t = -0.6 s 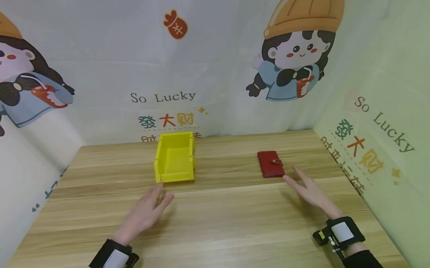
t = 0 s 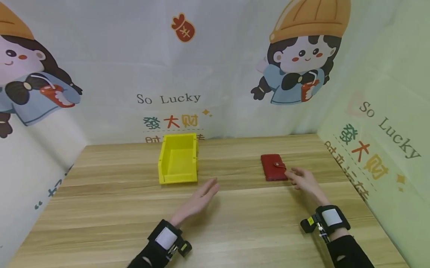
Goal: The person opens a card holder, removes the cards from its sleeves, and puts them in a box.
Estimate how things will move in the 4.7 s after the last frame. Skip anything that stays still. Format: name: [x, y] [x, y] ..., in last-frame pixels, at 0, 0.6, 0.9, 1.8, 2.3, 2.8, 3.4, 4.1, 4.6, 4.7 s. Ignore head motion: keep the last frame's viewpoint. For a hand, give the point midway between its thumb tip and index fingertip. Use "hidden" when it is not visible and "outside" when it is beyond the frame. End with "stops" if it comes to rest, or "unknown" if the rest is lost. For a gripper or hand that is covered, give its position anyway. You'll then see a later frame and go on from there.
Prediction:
red card holder: [273, 167] [273, 167] [273, 168] [269, 175] [260, 181] [251, 185] [236, 192] [224, 197] [222, 200] [222, 200]
left hand: [212, 179] [245, 174] [254, 172] [254, 175] [246, 183] [237, 178] [223, 185] [211, 190] [208, 192] [208, 192]
right hand: [279, 167] [271, 166] [272, 164] [267, 172] [258, 178] [250, 180] [235, 187] [223, 193] stops

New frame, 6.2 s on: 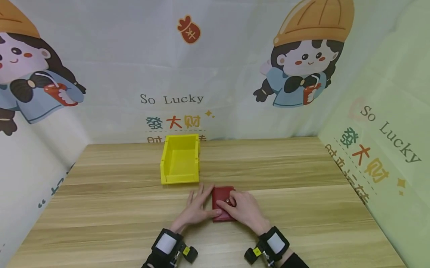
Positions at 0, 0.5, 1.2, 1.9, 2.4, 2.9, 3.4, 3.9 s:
right hand: [221, 199] [221, 197] [224, 197] [236, 195] [244, 198] [239, 196] [228, 196] [229, 195]

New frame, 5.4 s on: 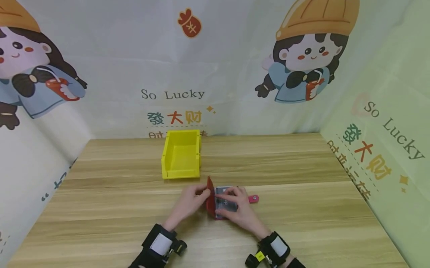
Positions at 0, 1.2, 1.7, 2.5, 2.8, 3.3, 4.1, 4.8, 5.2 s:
left hand: [207, 186] [190, 191] [202, 195] [209, 192] stops
right hand: [211, 199] [223, 193] stops

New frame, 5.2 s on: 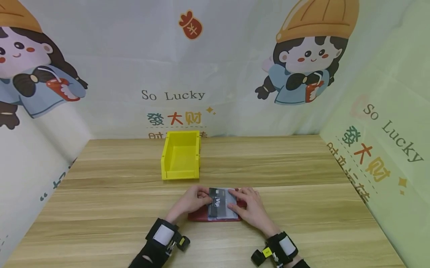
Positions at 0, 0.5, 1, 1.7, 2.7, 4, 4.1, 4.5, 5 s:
black VIP card: [218, 203] [212, 203] [201, 196] [185, 166] [188, 159] [189, 162] stops
left hand: [207, 193] [203, 192] [192, 185] [177, 158] [181, 151] [188, 163] [188, 166] [187, 164] [192, 169]

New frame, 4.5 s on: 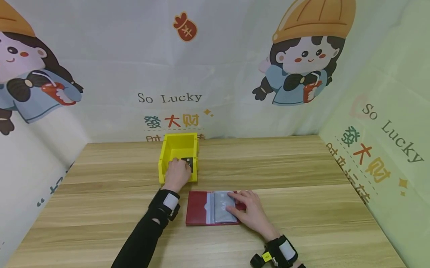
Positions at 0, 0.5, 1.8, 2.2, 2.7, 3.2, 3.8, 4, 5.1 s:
left hand: [185, 166] [190, 172] [205, 199] [204, 199] [206, 195] [206, 194] [196, 196] [194, 194] [209, 194]
right hand: [222, 197] [221, 196] [219, 192] [220, 193] [216, 196] [210, 199] [211, 203] [216, 200] [223, 193]

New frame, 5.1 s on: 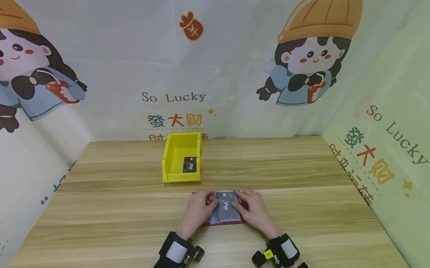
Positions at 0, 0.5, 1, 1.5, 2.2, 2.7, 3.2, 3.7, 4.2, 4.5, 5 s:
black VIP card: [227, 206] [227, 206] [227, 206] [226, 206] [227, 206] [227, 206] [224, 206] [220, 207] [216, 206] [211, 204] [201, 193]
left hand: [212, 193] [212, 193] [212, 193] [212, 194] [213, 195] [212, 195] [211, 195] [209, 199] [209, 200] [203, 197] [189, 183]

